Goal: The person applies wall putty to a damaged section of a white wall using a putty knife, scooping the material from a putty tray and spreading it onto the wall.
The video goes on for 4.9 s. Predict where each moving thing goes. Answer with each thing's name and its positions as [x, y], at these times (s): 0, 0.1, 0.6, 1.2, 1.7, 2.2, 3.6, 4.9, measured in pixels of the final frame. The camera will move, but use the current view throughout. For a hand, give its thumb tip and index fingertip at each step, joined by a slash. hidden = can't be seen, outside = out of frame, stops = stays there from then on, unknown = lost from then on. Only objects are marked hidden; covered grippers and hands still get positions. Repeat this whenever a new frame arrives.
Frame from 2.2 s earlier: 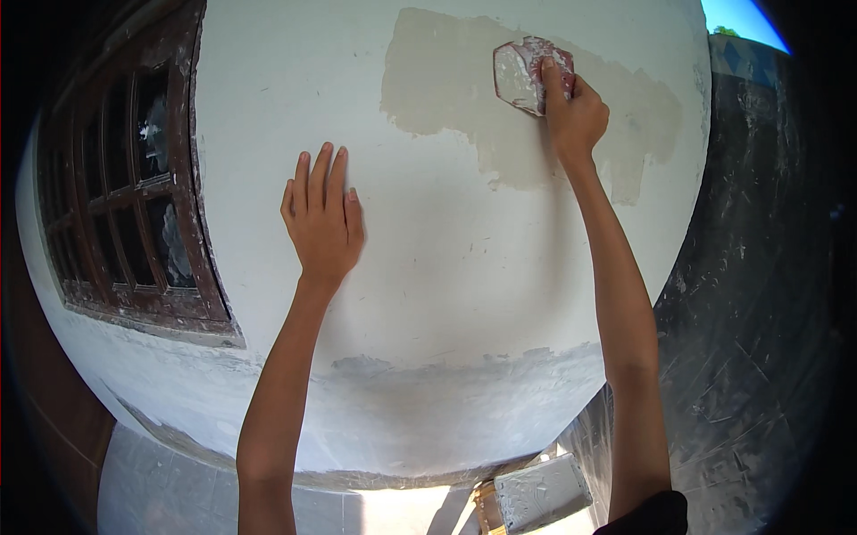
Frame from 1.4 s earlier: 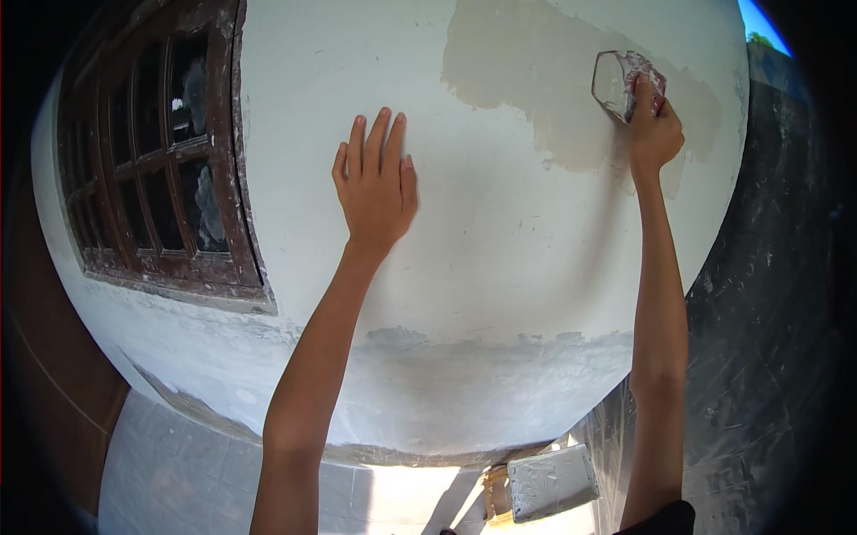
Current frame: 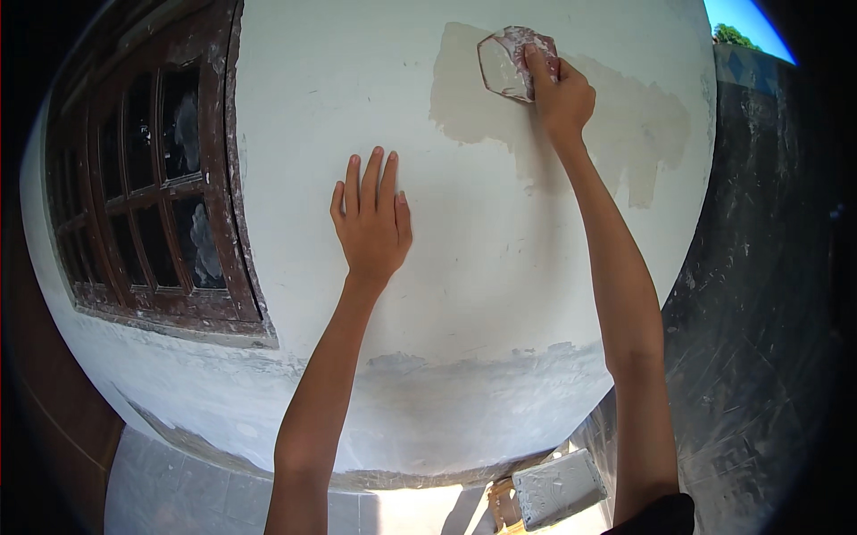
red plastic putty knife: [516, 64] [578, 75] [522, 124] [572, 206] [585, 317] [601, 410] [554, 479] [551, 511]
right hand: [525, 51]/[534, 80] [591, 64]/[593, 93] [531, 112]/[533, 136] [595, 191]/[580, 212] [604, 304]/[593, 319] [615, 401]/[607, 405] [557, 478]/[556, 475] [550, 508]/[548, 506]

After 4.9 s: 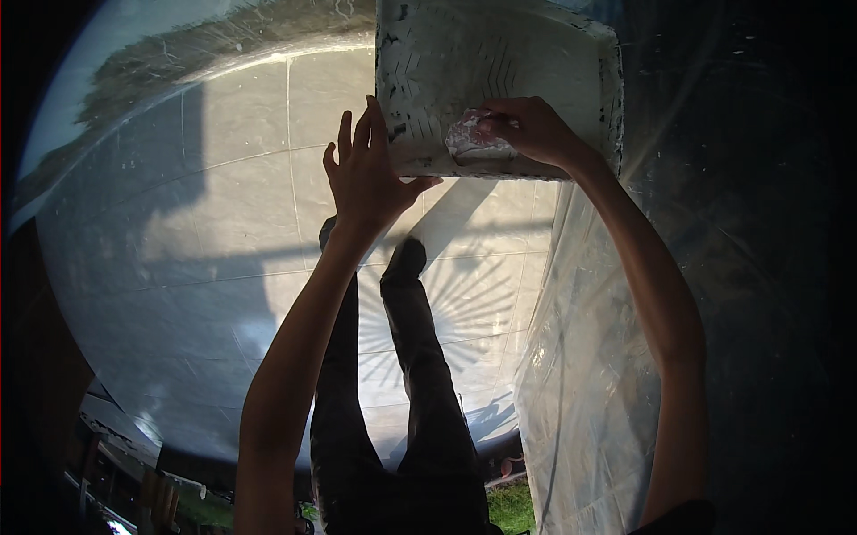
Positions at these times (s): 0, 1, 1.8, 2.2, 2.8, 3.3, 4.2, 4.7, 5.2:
red plastic putty knife: [479, 136] [572, 75] hidden hidden hidden hidden hidden hidden hidden
left hand: [431, 180]/[370, 100] [395, 133]/[330, 39] unknown
right hand: [479, 126]/[475, 119] [593, 33]/[557, 39] unknown

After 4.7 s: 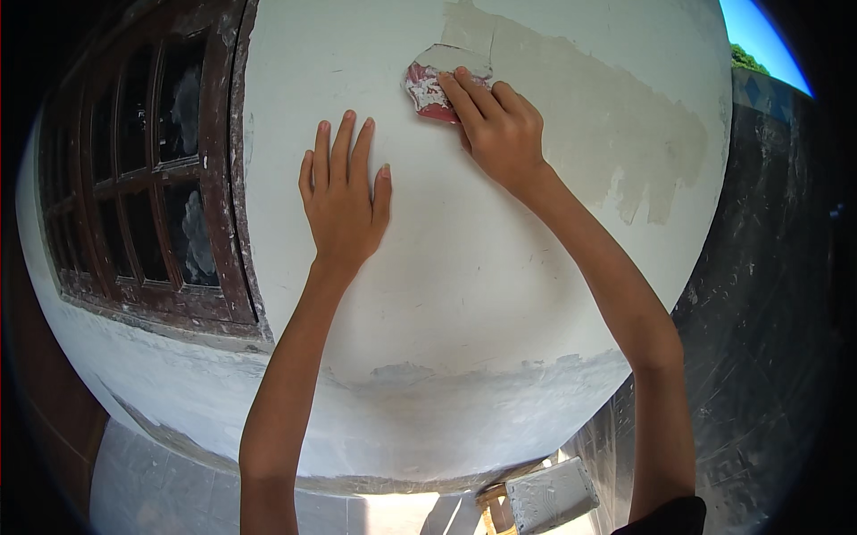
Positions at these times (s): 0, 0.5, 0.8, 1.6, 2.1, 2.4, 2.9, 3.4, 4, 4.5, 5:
red plastic putty knife: [445, 83] [435, 174] [446, 88] [419, 136] [467, 117] [447, 121] [524, 76] [448, 82] [472, 46] [583, 49] [588, 57]
right hand: [461, 103]/[449, 79] [459, 191]/[433, 169] [482, 112]/[454, 82] [438, 164]/[417, 134] [470, 119]/[476, 123] [444, 121]/[465, 102] [533, 67]/[556, 66] [439, 70]/[472, 76] [481, 27]/[505, 57] [589, 33]/[604, 66] [594, 45]/[611, 73]

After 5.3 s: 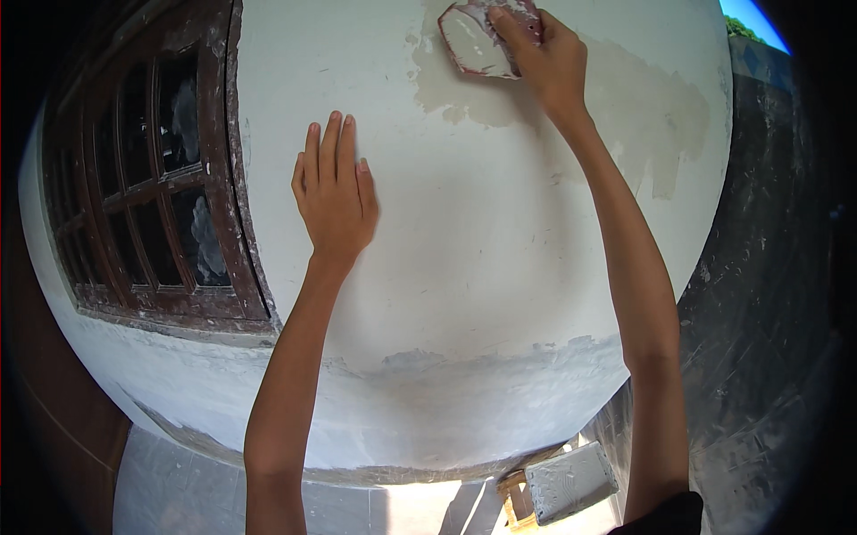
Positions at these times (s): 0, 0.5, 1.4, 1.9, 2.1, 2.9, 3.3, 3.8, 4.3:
red plastic putty knife: [486, 36] [561, 28] [450, 85] [617, 60] [478, 39] [441, 56] [613, 44] [525, 11] [466, 14]
right hand: [497, 14]/[509, 35] [567, 12]/[584, 43] [449, 71]/[480, 91] [626, 46]/[620, 72] [483, 22]/[496, 45] [443, 36]/[477, 49] [610, 26]/[618, 52] outside/[553, 23] outside/[496, 22]

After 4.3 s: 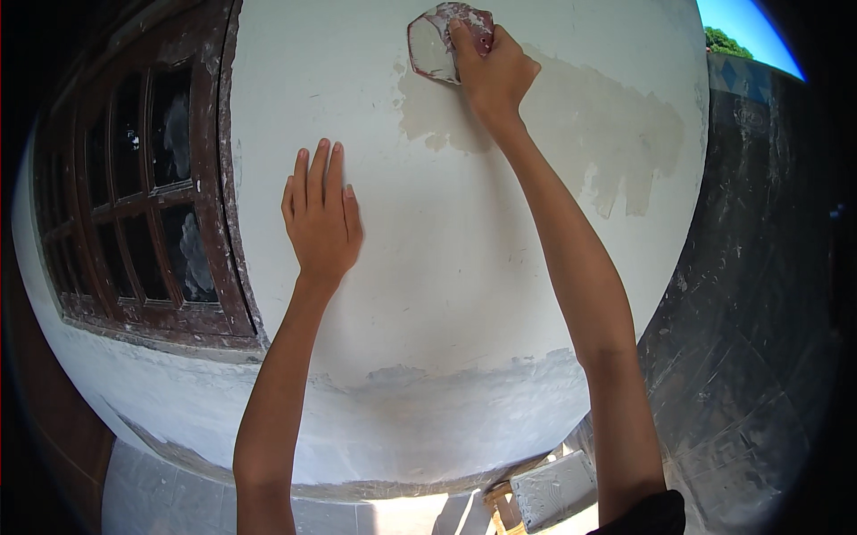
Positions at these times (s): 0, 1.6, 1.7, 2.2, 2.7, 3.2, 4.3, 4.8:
red plastic putty knife: [447, 41] [562, 107] [582, 111] [438, 120] [605, 154] [586, 325] [572, 473] [555, 474]
left hand: [341, 189]/[335, 147] [340, 189]/[336, 148] [340, 189]/[336, 148] [338, 190]/[333, 150] [345, 187]/[340, 145] [427, 321]/[420, 288] [543, 510]/[529, 493] outside/[518, 509]
right hand: [453, 25]/[475, 49] [551, 95]/[563, 123] [581, 101]/[589, 128] [440, 108]/[471, 127] [608, 141]/[610, 164] [596, 307]/[589, 318] [574, 469]/[575, 466] [558, 472]/[559, 468]

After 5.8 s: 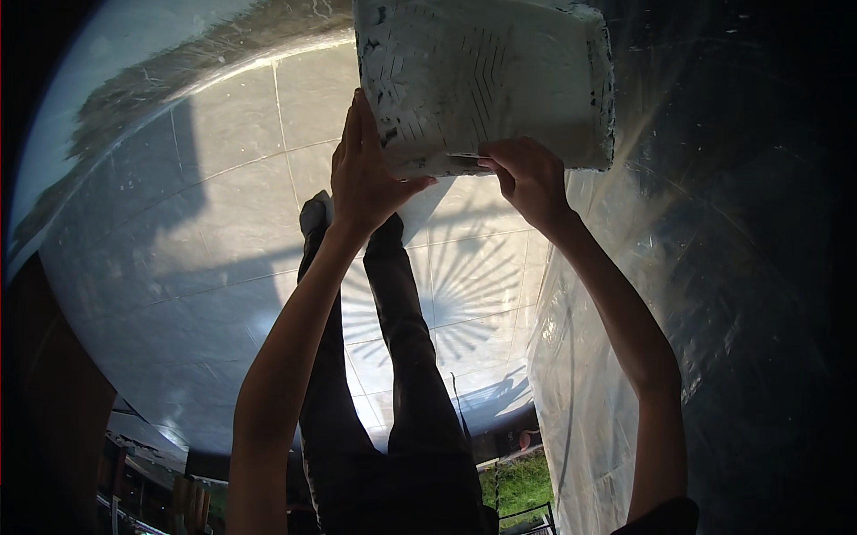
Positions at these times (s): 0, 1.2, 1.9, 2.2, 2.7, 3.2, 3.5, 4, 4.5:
red plastic putty knife: [469, 162] [505, 125] outside hidden hidden hidden hidden hidden hidden
right hand: [490, 157]/[485, 150] [499, 103]/[492, 94] unknown

